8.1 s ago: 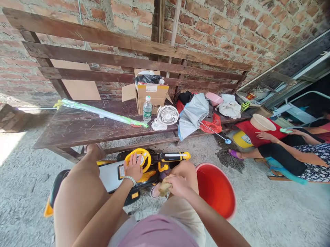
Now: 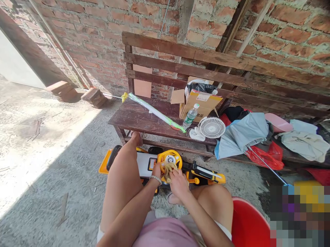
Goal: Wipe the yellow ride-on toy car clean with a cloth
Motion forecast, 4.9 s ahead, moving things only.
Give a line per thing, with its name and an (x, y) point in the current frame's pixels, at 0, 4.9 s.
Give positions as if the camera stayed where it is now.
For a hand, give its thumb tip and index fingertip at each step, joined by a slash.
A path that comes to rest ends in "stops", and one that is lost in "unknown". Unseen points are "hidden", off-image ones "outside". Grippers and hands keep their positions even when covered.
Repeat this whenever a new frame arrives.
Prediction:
tan cleaning cloth: (170, 170) (180, 145)
right hand: (172, 180)/(169, 173) (176, 153)/(176, 145)

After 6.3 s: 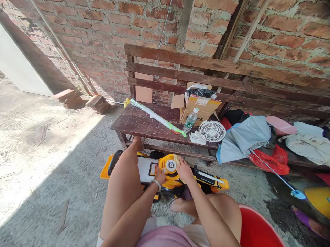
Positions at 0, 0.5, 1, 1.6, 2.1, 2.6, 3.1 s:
tan cleaning cloth: (178, 161) (166, 195) (178, 184) (174, 194) (176, 191) (178, 188) (185, 175)
right hand: (179, 165)/(181, 157) (168, 180)/(166, 179) (180, 174)/(180, 173) (173, 181)/(173, 178) unknown

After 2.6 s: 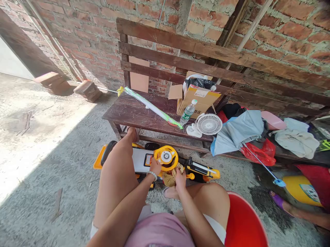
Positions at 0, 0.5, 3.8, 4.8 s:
tan cleaning cloth: (172, 177) (179, 165) hidden (180, 178)
left hand: (159, 159)/(158, 159) (158, 160)/(158, 160) (157, 164)/(154, 153) (163, 165)/(163, 154)
right hand: (178, 167)/(178, 165) (175, 169)/(175, 165) (159, 176)/(158, 169) (183, 178)/(181, 168)

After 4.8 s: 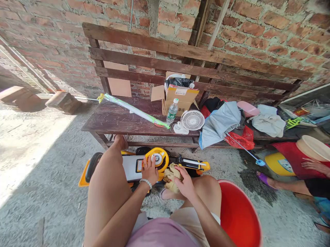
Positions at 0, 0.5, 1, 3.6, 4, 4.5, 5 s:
tan cleaning cloth: (173, 178) (196, 167) (191, 170) (198, 165) (190, 157) (205, 162) hidden
right hand: (175, 178)/(173, 168) (190, 167)/(195, 160) (191, 172)/(194, 162) (196, 162)/(198, 161) (189, 156)/(185, 151) (195, 156)/(197, 157) unknown

